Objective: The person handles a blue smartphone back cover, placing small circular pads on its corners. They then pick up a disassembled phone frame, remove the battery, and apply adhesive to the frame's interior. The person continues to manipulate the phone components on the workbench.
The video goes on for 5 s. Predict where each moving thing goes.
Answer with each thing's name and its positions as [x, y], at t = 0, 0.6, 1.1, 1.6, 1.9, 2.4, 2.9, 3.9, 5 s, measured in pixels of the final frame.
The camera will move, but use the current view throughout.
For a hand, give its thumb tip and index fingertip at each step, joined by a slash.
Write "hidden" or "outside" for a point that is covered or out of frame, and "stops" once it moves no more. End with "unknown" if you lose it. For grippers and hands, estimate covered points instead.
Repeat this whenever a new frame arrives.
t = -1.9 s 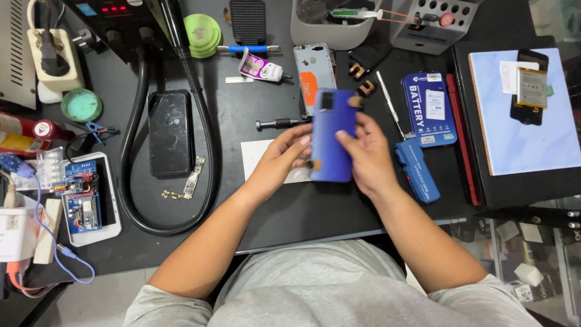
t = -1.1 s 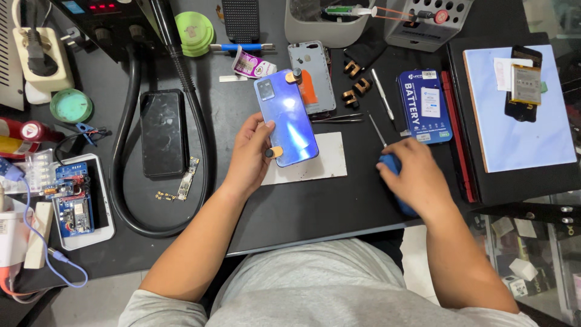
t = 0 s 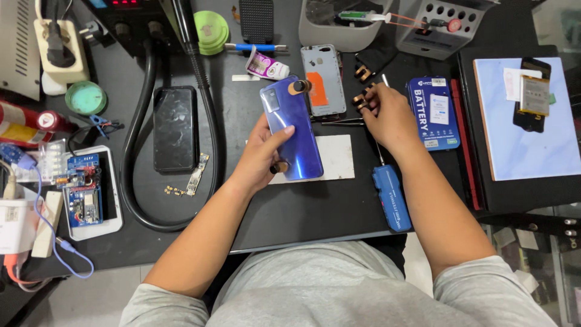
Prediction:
blue smartphone: [292, 128] [295, 134] [298, 135] [298, 136] [298, 136] [300, 138] [303, 141] [304, 140] [337, 160]
brass clamp with black knob: [360, 102] [327, 131] [325, 137] [319, 140] [320, 142] stops
left hand: [292, 129]/[292, 112] [307, 142]/[286, 106] [311, 146]/[286, 108] [310, 147]/[289, 112] [315, 143]/[294, 111] [314, 146]/[293, 117] [316, 149]/[297, 119] [317, 148]/[298, 118] [293, 138]/[324, 137]
right hand: [362, 109]/[370, 98] [335, 140]/[336, 124] [329, 147]/[329, 131] [329, 151]/[325, 134] [325, 150]/[331, 137] [325, 153]/[324, 138] [325, 154]/[332, 141] [325, 155]/[333, 145] [367, 122]/[360, 106]

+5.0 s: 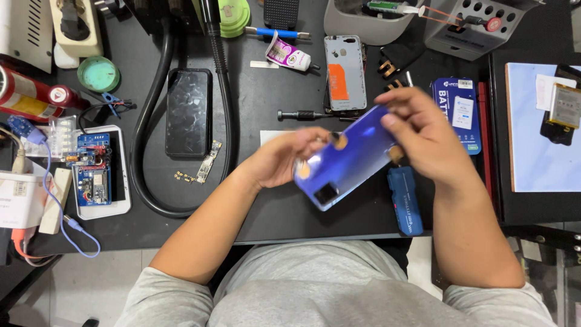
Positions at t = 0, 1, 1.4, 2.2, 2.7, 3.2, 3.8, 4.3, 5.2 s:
blue smartphone: [351, 157] [310, 118] [312, 118] [316, 123] [317, 123] [318, 124] stops
brass clamp with black knob: [339, 141] [291, 120] [293, 121] [296, 124] [297, 125] [295, 127] [299, 127] [299, 126] [297, 130]
brass clamp with black knob: [394, 86] [395, 88] [399, 93] [345, 144] [341, 145] [337, 147] [337, 148] stops
left hand: [309, 132]/[339, 132] [298, 121]/[304, 100] [293, 117]/[307, 100] [298, 118]/[311, 107] [304, 121]/[311, 105] [309, 128]/[312, 107] [295, 120]/[314, 106] [303, 128]/[315, 108] [334, 153]/[317, 115]
right hand: [386, 120]/[380, 103] [392, 91]/[397, 81] [390, 97]/[398, 84] [347, 150]/[352, 142] [346, 149]/[348, 141] [344, 156]/[344, 147] [345, 155]/[347, 148] [344, 157]/[346, 150] [351, 157]/[347, 153]

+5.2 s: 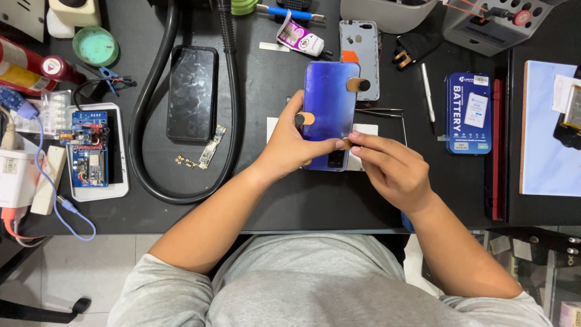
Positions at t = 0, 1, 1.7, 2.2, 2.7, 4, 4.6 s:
blue smartphone: [330, 115] [335, 121] [331, 118] [333, 121] [351, 141] [303, 100] [287, 88]
brass clamp with black knob: [304, 119] [309, 125] [305, 122] [308, 122] [338, 128] [317, 77] [306, 72]
brass clamp with black knob: [346, 144] [355, 150] [352, 147] [355, 149] [346, 173] [270, 90] [256, 92]
brass clamp with black knob: [402, 59] [402, 59] [402, 59] [402, 59] [402, 59] [401, 58] [380, 89]
left hand: [341, 144]/[325, 104] [344, 151]/[330, 111] [340, 149]/[327, 107] [343, 150]/[330, 109] [315, 99]/[341, 116] [303, 101]/[321, 91] [311, 107]/[310, 80]
right hand: [358, 150]/[355, 146] [350, 155]/[363, 137] [353, 157]/[357, 142] [351, 154]/[362, 142] [384, 124]/[382, 102] [392, 61]/[399, 49] [375, 98]/[382, 75]

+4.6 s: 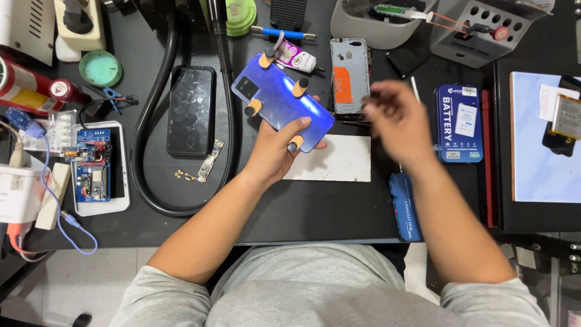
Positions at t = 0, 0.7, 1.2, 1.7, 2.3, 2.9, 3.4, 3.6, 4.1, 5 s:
blue smartphone: [283, 103] [283, 107] [283, 108] [283, 107] [282, 109] [282, 109] [286, 108] [289, 108] [298, 98] [336, 97]
brass clamp with black knob: [300, 87] [299, 91] [303, 93] [299, 92] [298, 93] [300, 93] [307, 96] [315, 99] [313, 100] [310, 104]
brass clamp with black knob: [253, 107] [254, 115] [256, 115] [254, 116] [252, 118] [253, 119] [259, 121] [266, 120] [294, 107] [363, 84]
brass clamp with black knob: [372, 102] [330, 129] [330, 130] [330, 130] [331, 131] [331, 132] [334, 133] [334, 138] [318, 140] [310, 154]
left hand: [307, 120]/[305, 94] [308, 121]/[305, 99] [309, 124]/[310, 102] [307, 123]/[309, 101] [308, 125]/[312, 103] [310, 125]/[311, 102] [312, 127]/[306, 94] [311, 127]/[315, 103] [298, 116]/[311, 99] [306, 116]/[310, 89]
right hand: [368, 110]/[375, 88] [331, 138]/[334, 123] [331, 139]/[334, 125] [331, 142]/[339, 123] [333, 144]/[336, 131] [333, 142]/[337, 130] [329, 142]/[342, 132] [331, 143]/[346, 125] [303, 150]/[308, 99] [355, 111]/[346, 96]

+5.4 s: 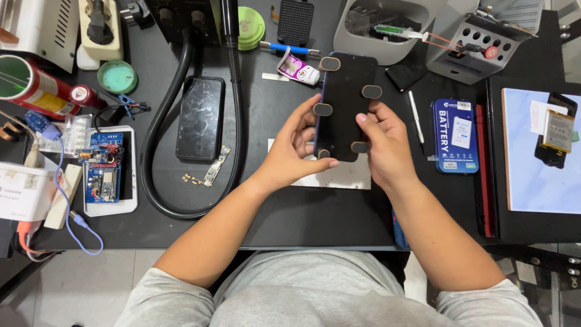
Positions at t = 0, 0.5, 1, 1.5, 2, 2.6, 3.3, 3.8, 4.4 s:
blue smartphone: [346, 106] [347, 108] [298, 120] [291, 127] [286, 125] [341, 111] [366, 104] [366, 111] [364, 116]
brass clamp with black knob: [322, 110] [324, 112] [313, 123] [311, 120] [308, 119] [314, 114] [340, 106] [334, 115] [332, 114]
brass clamp with black knob: [371, 92] [374, 94] [289, 130] [268, 119] [269, 133] [364, 101] [396, 94] [393, 102] [390, 100]
brass clamp with black knob: [324, 154] [325, 156] [324, 161] [324, 164] [322, 162] [314, 159] [332, 155] [331, 164] [327, 165]
left hand: [332, 165]/[321, 94] [333, 165]/[320, 95] [330, 159]/[311, 106] [303, 128]/[312, 105] [306, 138]/[305, 105] [325, 142]/[301, 98] [335, 159]/[338, 143] [328, 145]/[334, 135] [325, 143]/[333, 138]
right hand: [361, 117]/[354, 104] [362, 118]/[355, 106] [328, 157]/[317, 144] [327, 178]/[333, 161] [321, 171]/[333, 167] [347, 131]/[345, 109] [376, 124]/[368, 107] [380, 131]/[372, 110] [380, 128]/[369, 117]

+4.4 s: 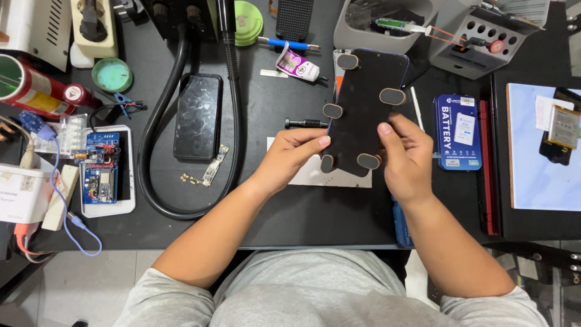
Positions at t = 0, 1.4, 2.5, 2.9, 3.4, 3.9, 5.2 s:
blue smartphone: [365, 113] [318, 135] [296, 134] [299, 133] [319, 143] [316, 145] [336, 122]
brass clamp with black knob: [332, 111] [336, 139] [322, 126] [320, 122] [343, 148] [339, 153] [354, 126]
brass clamp with black knob: [391, 96] [308, 135] [270, 113] [268, 113] [297, 140] [289, 131] [321, 124]
brass clamp with black knob: [327, 163] hidden [326, 174] [327, 169] [335, 187] [331, 199] hidden
left hand: [325, 141]/[334, 136] [316, 151]/[333, 140] [286, 143]/[322, 112] [288, 144]/[318, 113] [327, 157]/[344, 150] [322, 156]/[345, 146] [316, 153]/[324, 118]
right hand: [381, 126]/[370, 114] [322, 174]/[323, 155] [312, 196]/[318, 154] [323, 184]/[351, 120] [345, 139]/[342, 125] [349, 157]/[341, 130] [324, 155]/[348, 105]

